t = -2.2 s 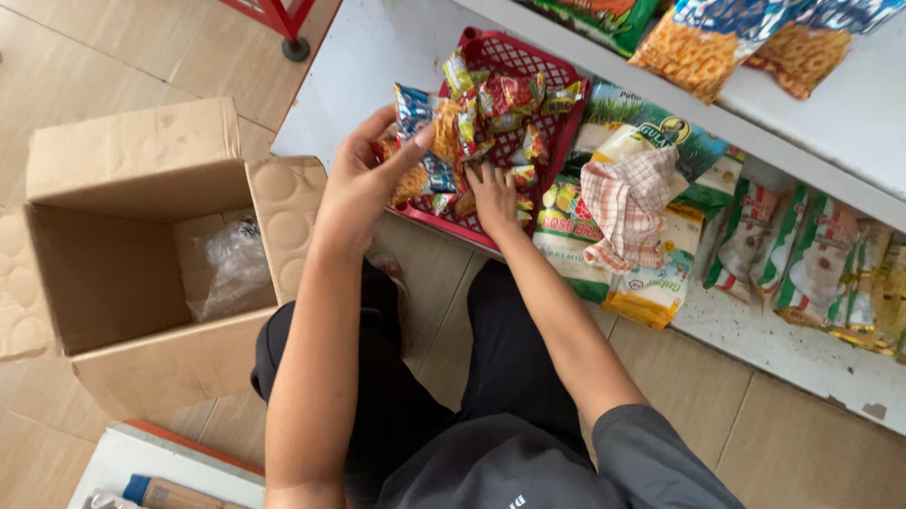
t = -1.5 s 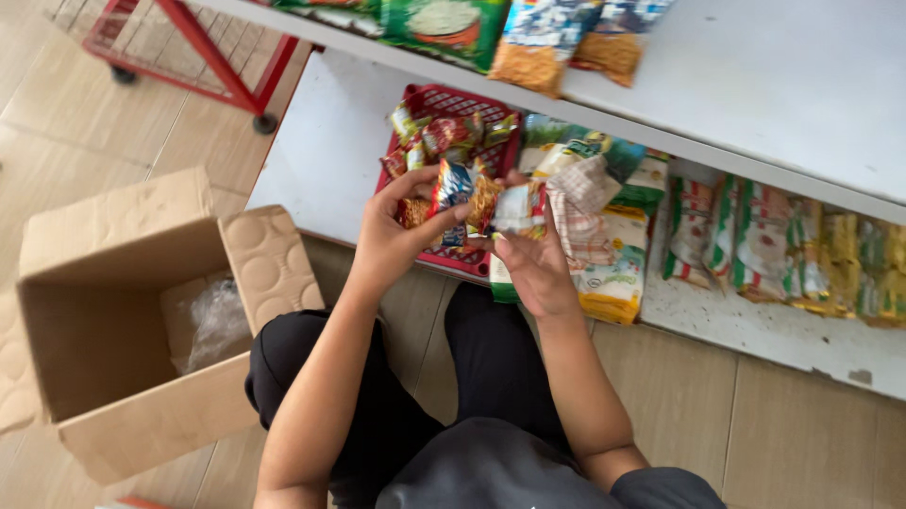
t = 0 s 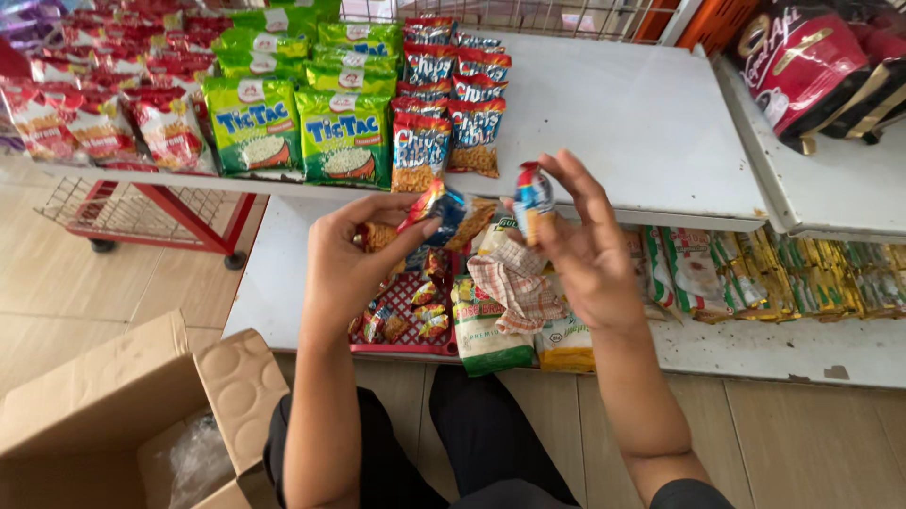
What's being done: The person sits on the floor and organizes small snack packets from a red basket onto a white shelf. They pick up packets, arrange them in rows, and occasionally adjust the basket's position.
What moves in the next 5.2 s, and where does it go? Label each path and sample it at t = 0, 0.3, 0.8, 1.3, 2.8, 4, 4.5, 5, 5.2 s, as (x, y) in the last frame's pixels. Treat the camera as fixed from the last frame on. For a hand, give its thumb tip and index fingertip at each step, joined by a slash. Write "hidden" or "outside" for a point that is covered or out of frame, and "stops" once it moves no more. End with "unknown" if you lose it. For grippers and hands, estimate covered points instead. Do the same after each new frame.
blue and red chips packet: (534, 202) (545, 174) (489, 156) (484, 155) (476, 141) stops
blue and red chips packet: (450, 215) (436, 225) (425, 228) (425, 229) (526, 80) (526, 75) (526, 75) (526, 75) hidden
blue and red chips packet: (377, 236) (367, 237) (356, 244) (355, 247) (432, 239) (466, 235) (515, 211) (556, 52) (530, 78)
left hand: (431, 226)/(415, 200) (413, 234)/(403, 211) (406, 238)/(395, 218) (407, 240)/(395, 217) (445, 229)/(443, 216) (459, 215)/(465, 212) (476, 229)/(475, 216) (516, 129)/(512, 94) (507, 121)/(504, 90)
right hand: (547, 230)/(555, 162) (537, 195)/(561, 134) (488, 158)/(510, 126) (482, 162)/(508, 118) (533, 80)/(546, 72) (558, 117)/(566, 84) (505, 237)/(521, 159) (541, 63)/(560, 45) (518, 79)/(551, 54)

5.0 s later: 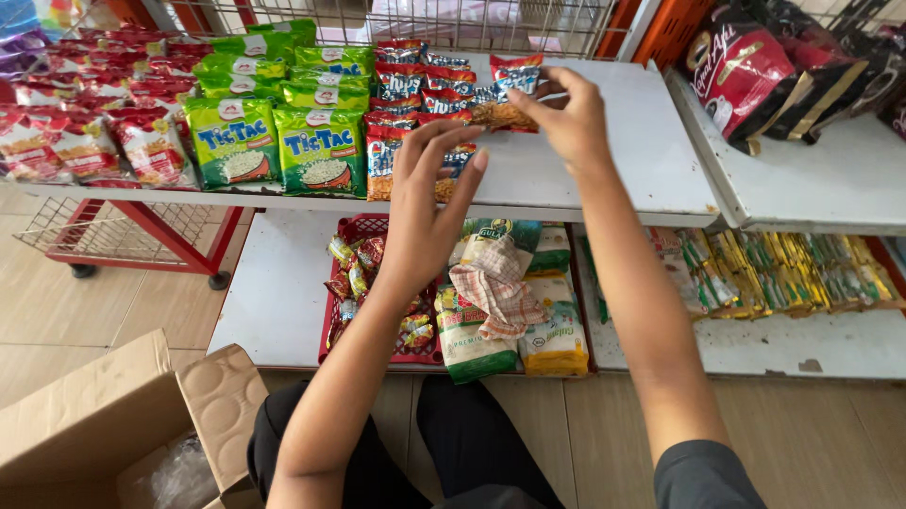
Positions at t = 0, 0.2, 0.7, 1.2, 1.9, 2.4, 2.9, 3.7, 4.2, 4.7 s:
blue and red chips packet: (515, 91) (496, 113) (496, 141) stops
blue and red chips packet: hidden hidden hidden hidden (376, 308) (283, 331) (294, 326) (294, 322) (331, 312) (304, 316)
blue and red chips packet: hidden hidden hidden hidden hidden (367, 327) (373, 336) (373, 326) (345, 355) (330, 356)
left hand: (482, 162)/(477, 129) (473, 155)/(469, 126) (470, 174)/(467, 144) (386, 257)/(391, 248) (305, 293)/(300, 291) (295, 316)/(273, 319) (310, 314)/(296, 316) (315, 309)/(304, 320) (347, 324)/(334, 312) (319, 317)/(313, 313)
right hand: (510, 97)/(528, 80) (491, 111)/(521, 87) (501, 107)/(534, 88) (423, 279)/(416, 270) (373, 324)/(383, 289) (376, 339)/(382, 326) (377, 353)/(385, 336) (368, 344)/(382, 310) (389, 346)/(396, 326) (415, 333)/(417, 319)

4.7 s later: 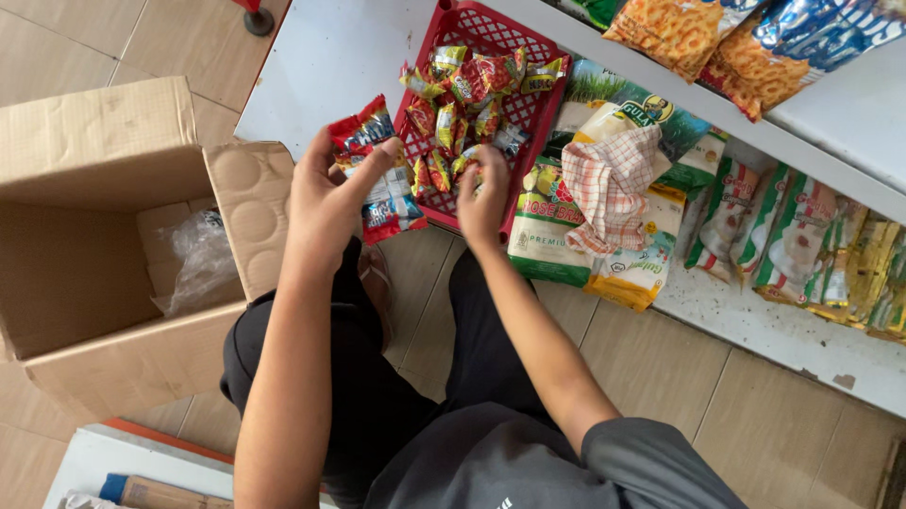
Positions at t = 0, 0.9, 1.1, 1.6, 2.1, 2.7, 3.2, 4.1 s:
blue and red chips packet: (362, 134) (395, 136) (444, 150) (580, 220) (598, 206) (745, 170) (865, 179) (856, 257)
blue and red chips packet: (389, 209) (413, 209) (454, 253) (631, 448) (692, 460) outside hidden outside
blue and red chips packet: (507, 143) (489, 214) (552, 252) (761, 244) (775, 16) outside stops
left hand: (388, 150)/(375, 132) (419, 150)/(406, 121) (465, 183)/(455, 137) (624, 294)/(600, 193) (641, 277)/(616, 192) (791, 256)/(772, 144) outside (887, 337)/(894, 210)
right hand: (470, 167)/(477, 150) (475, 239)/(495, 192) (531, 302)/(554, 242) (732, 284)/(888, 149) (759, 40)/outside outside (900, 330)/outside (901, 343)/outside

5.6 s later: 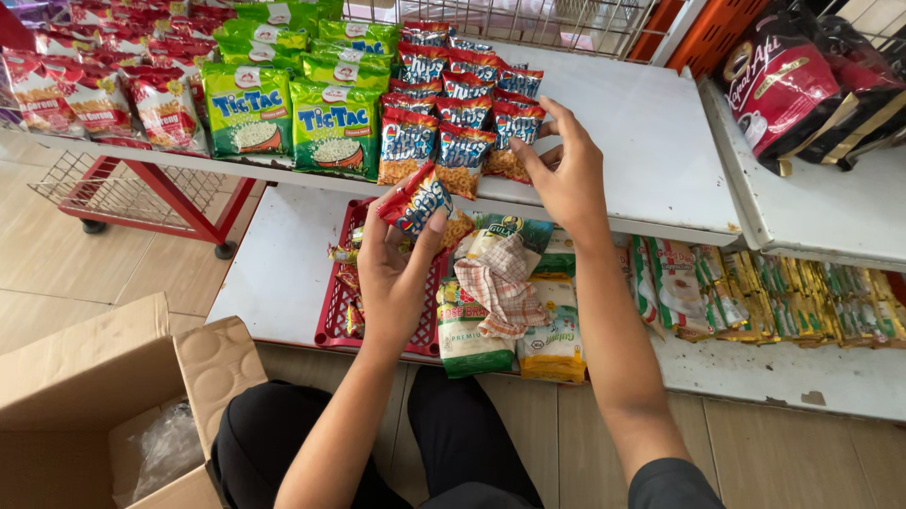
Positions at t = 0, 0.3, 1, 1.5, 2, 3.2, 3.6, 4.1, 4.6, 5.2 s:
blue and red chips packet: (419, 202) (426, 206) (536, 158) (515, 167) (513, 170) (513, 170) (513, 170) hidden hidden hidden
red plastic basket: (379, 279) (379, 279) (379, 279) (379, 279) (379, 279) (379, 279) (358, 277) (338, 276) (319, 312) (287, 344)
strip of red and yellow snack packets: hidden hidden hidden hidden hidden (356, 313) (356, 313) (356, 313) (323, 355) (303, 389)
left hand: (438, 224)/(416, 187) (443, 222)/(422, 184) (427, 209)/(455, 183) (421, 210)/(452, 188) (420, 215)/(451, 194) (251, 389)/(268, 369) (280, 436)/(296, 420) (281, 447)/(299, 432) (231, 460)/(250, 442) (253, 450)/(277, 433)
right hand: (512, 144)/(542, 99) (534, 140)/(574, 95) (541, 170)/(567, 132) (520, 179)/(543, 144) (514, 184)/(560, 125) (386, 314)/(390, 285) (394, 347)/(396, 320) (374, 362)/(377, 327) (374, 391)/(369, 364) (375, 405)/(382, 376)

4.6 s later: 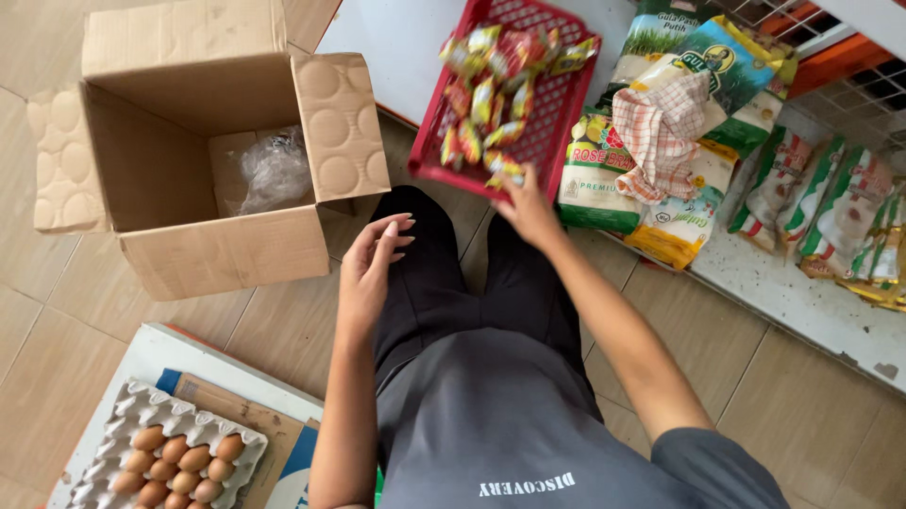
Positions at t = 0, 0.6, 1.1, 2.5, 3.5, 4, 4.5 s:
red plastic basket: (503, 96) (502, 127) stops
strip of red and yellow snack packets: (503, 153) (541, 196) (561, 243) (600, 303) (558, 268) (545, 276) (536, 274)
left hand: (391, 229)/(405, 216) (417, 229)/(434, 219) (528, 249)/(527, 193) (538, 263)/(538, 253) (518, 246)/(538, 238) (517, 247)/(522, 240) (521, 248)/(524, 241)
right hand: (494, 203)/(497, 174) (523, 225)/(538, 197) (665, 213)/(565, 207) (554, 259)/(543, 261) (547, 241)/(550, 245) (539, 249)/(539, 249) (543, 256)/(547, 238)

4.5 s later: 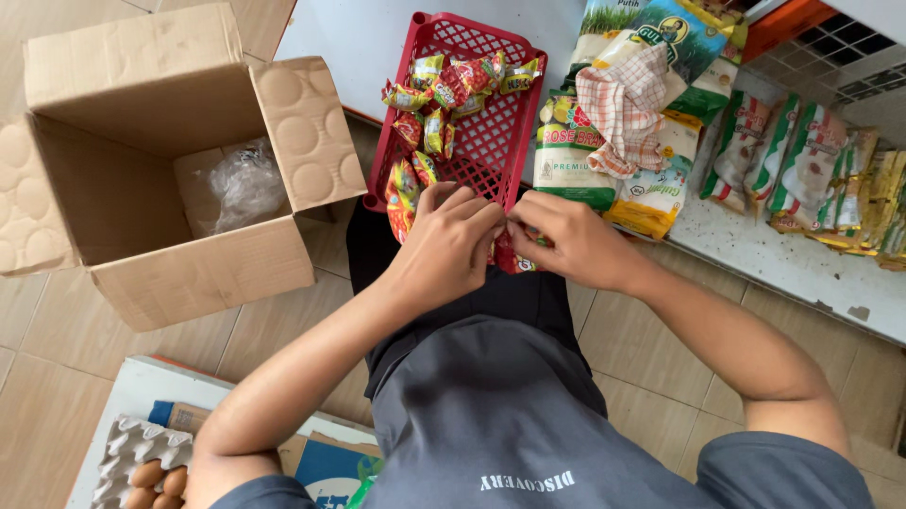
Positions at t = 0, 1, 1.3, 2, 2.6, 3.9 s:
strip of red and yellow snack packets: (493, 247) (501, 272) (500, 265) (497, 263) (497, 266) (494, 183)
left hand: (491, 234)/(493, 227) (501, 259)/(488, 249) (494, 246)/(486, 240) (494, 272)/(488, 255) (486, 281)/(490, 263) (462, 224)/(469, 211)
right hand: (514, 240)/(516, 222) (517, 256)/(522, 252) (515, 239)/(513, 248) (519, 269)/(515, 266) (515, 279)/(510, 270) (528, 195)/(531, 182)

